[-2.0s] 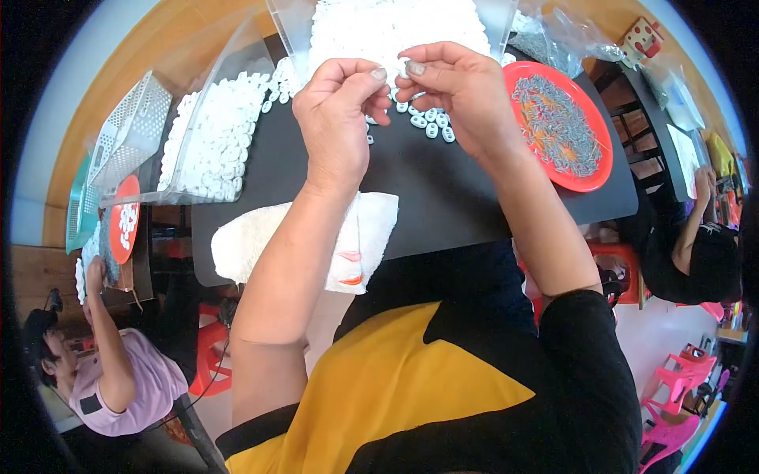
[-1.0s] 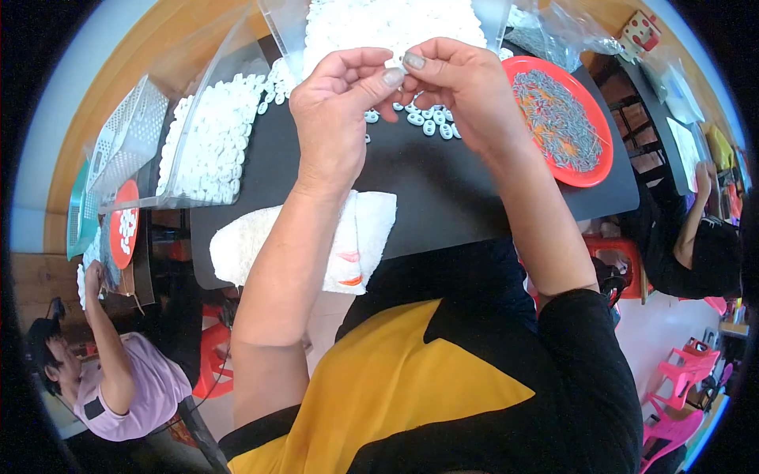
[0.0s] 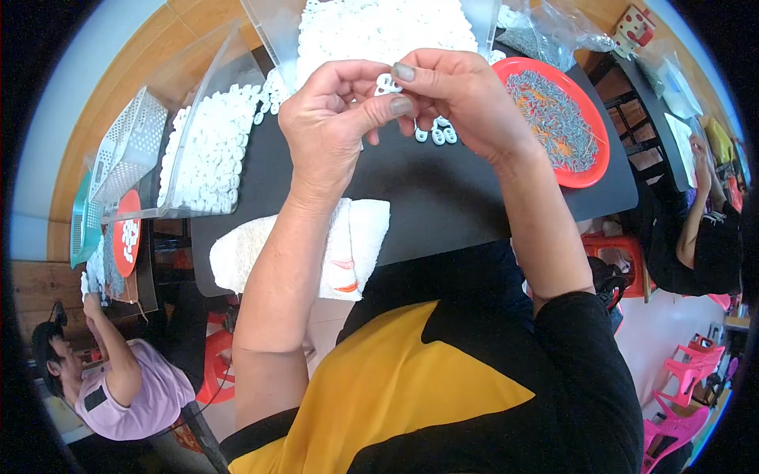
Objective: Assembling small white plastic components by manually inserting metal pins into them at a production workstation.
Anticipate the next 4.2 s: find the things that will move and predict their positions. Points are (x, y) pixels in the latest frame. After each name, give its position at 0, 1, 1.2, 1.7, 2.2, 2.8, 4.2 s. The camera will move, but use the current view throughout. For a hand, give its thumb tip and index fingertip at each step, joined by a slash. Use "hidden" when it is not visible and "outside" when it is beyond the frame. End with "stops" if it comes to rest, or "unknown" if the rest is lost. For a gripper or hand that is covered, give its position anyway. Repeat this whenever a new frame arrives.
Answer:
small white plastic component: (387, 85) (394, 100) (391, 101) (385, 104) (380, 101) (392, 87) hidden
left hand: (400, 93)/(387, 73) (409, 111)/(391, 88) (409, 110)/(389, 91) (408, 113)/(381, 103) (406, 111)/(382, 104) (399, 98)/(391, 74) (364, 77)/(364, 75)
right hand: (402, 68)/(395, 94) (406, 85)/(414, 111) (400, 87)/(411, 114) (401, 86)/(401, 116) (396, 88)/(394, 112) (407, 72)/(405, 96) (499, 50)/(495, 42)

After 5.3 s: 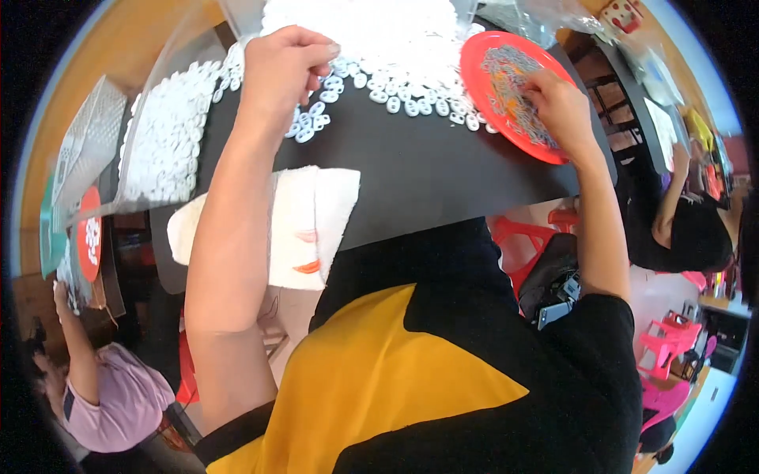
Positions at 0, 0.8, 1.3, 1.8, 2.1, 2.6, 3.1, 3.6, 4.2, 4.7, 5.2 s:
small bunch of metal pins: hidden hidden hidden hidden hidden hidden (535, 97) (492, 85) (368, 43) (343, 36) hidden
left hand: (335, 47)/(331, 48) (334, 90)/(323, 86) (348, 97)/(338, 92) (357, 90)/(348, 88) (360, 87)/(351, 86) (364, 90)/(355, 90) (368, 90)/(356, 89) (395, 86)/(385, 91) (364, 45)/(364, 61) (332, 34)/(343, 49) (362, 132)/(344, 123)
right hand: (531, 92)/(531, 84) (538, 91)/(538, 83) (524, 85)/(521, 84) (522, 88)/(518, 80) (523, 89)/(521, 81) (529, 113)/(523, 97) (540, 102)/(538, 94) (502, 88)/(494, 66) (382, 33)/(357, 10) (352, 38)/(349, 34) (381, 19)/(381, 20)

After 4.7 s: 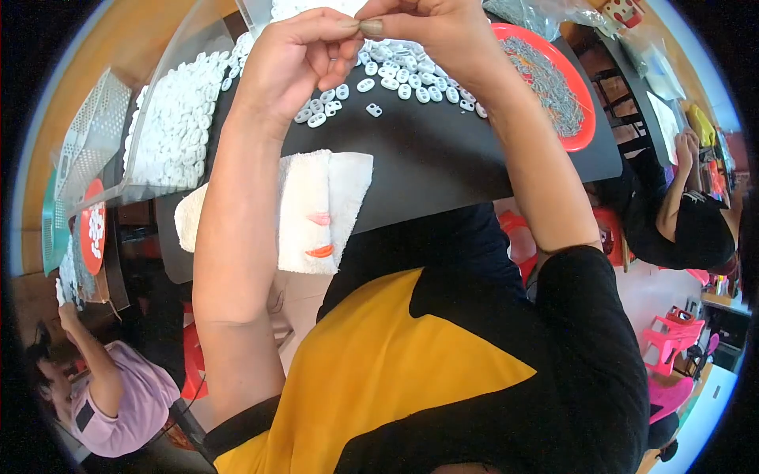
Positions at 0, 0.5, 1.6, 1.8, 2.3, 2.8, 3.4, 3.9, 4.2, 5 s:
small bunch of metal pins: (358, 24) hidden hidden hidden hidden hidden (376, 28) hidden hidden (369, 25)
left hand: (348, 21)/(358, 36) (375, 119)/(357, 110) (382, 114)/(374, 105) (378, 110)/(370, 97) (379, 112)/(375, 100) (397, 95)/(396, 85) (373, 28)/(368, 22) (358, 19)/(364, 26) (357, 22)/(362, 26) (360, 25)/(361, 29)
right hand: (367, 26)/(364, 22) (396, 9)/(396, 9) unknown

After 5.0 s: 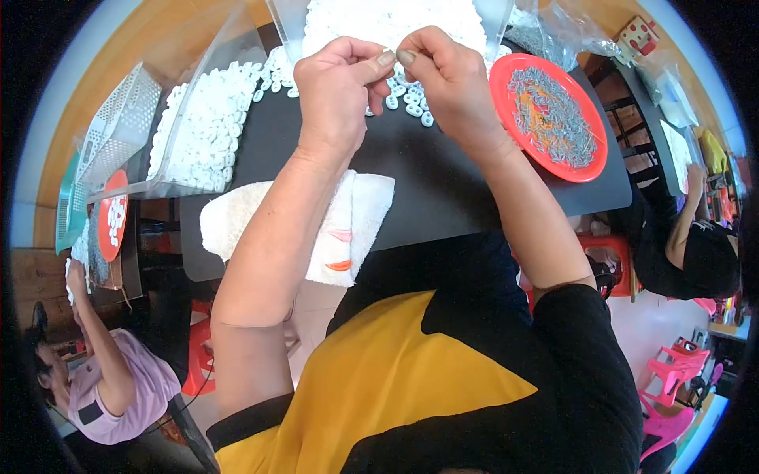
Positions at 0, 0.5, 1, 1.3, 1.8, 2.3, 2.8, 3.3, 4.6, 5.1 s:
left hand: (388, 53)/(389, 57) (390, 57)/(392, 62) (384, 56)/(385, 62) (380, 58)/(384, 63) (387, 57)/(392, 67) (387, 58)/(389, 69) (389, 60)/(393, 68) (392, 56)/(397, 71) (384, 63)/(387, 73) (388, 67)/(389, 79)
right hand: (406, 54)/(407, 53) (409, 59)/(412, 60) (399, 57)/(401, 55) (407, 57)/(406, 55) (403, 61)/(405, 59) (409, 55)/(409, 55) (408, 52)/(412, 55) (411, 53)/(414, 57) (397, 64)/(397, 67) (406, 59)/(411, 65)

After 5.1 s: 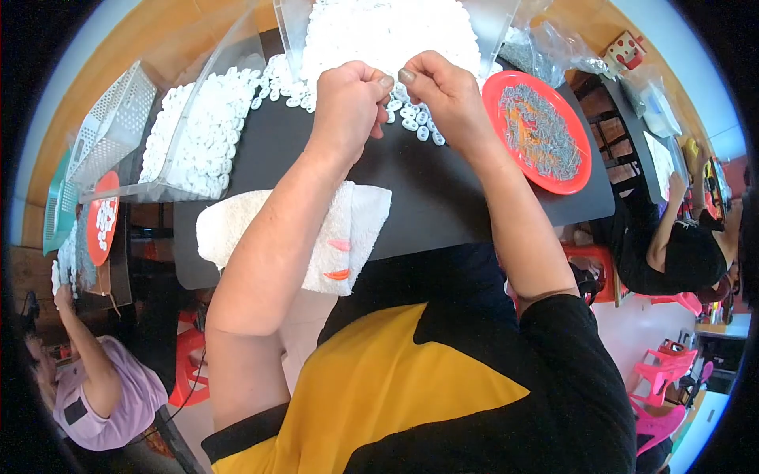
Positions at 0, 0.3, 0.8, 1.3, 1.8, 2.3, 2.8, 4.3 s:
small white plastic component: hidden hidden hidden hidden hidden (383, 93) (417, 64) (409, 68)
left hand: (389, 81)/(389, 92) (391, 76)/(393, 88) (332, 42)/(335, 49) (357, 48)/(361, 55) (360, 54)/(364, 62) (365, 55)/(369, 60) (390, 67)/(390, 70) (386, 70)/(388, 80)
right hand: (406, 74)/(409, 79) (398, 76)/(400, 82) (403, 93)/(397, 86) (404, 110)/(393, 102) (400, 104)/(390, 98) (393, 105)/(390, 94) (429, 61)/(418, 61) (415, 69)/(409, 65)

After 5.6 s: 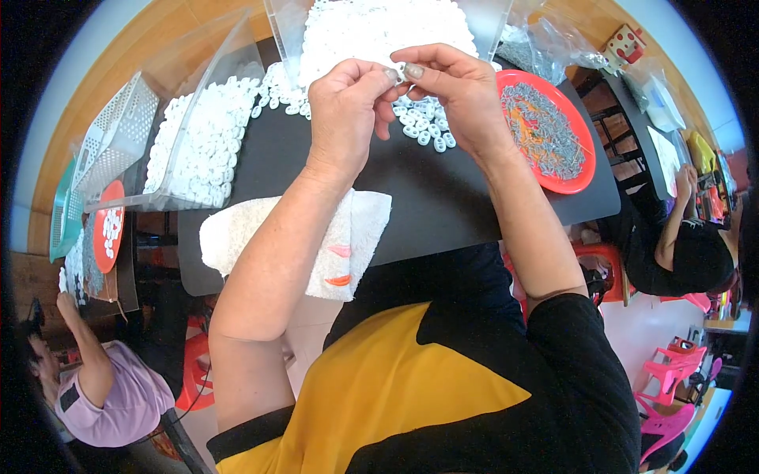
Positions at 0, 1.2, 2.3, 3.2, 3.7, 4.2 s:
small white plastic component: (400, 72) (411, 83) (410, 94) (412, 84) (409, 78) (406, 85)
left hand: (391, 72)/(396, 78) (424, 95)/(419, 69) (425, 102)/(409, 93) (422, 99)/(412, 75) (415, 93)/(408, 73) (417, 94)/(408, 78)
right hand: (412, 70)/(398, 56) (424, 72)/(420, 85) (423, 83)/(418, 105) (428, 68)/(423, 92) stops

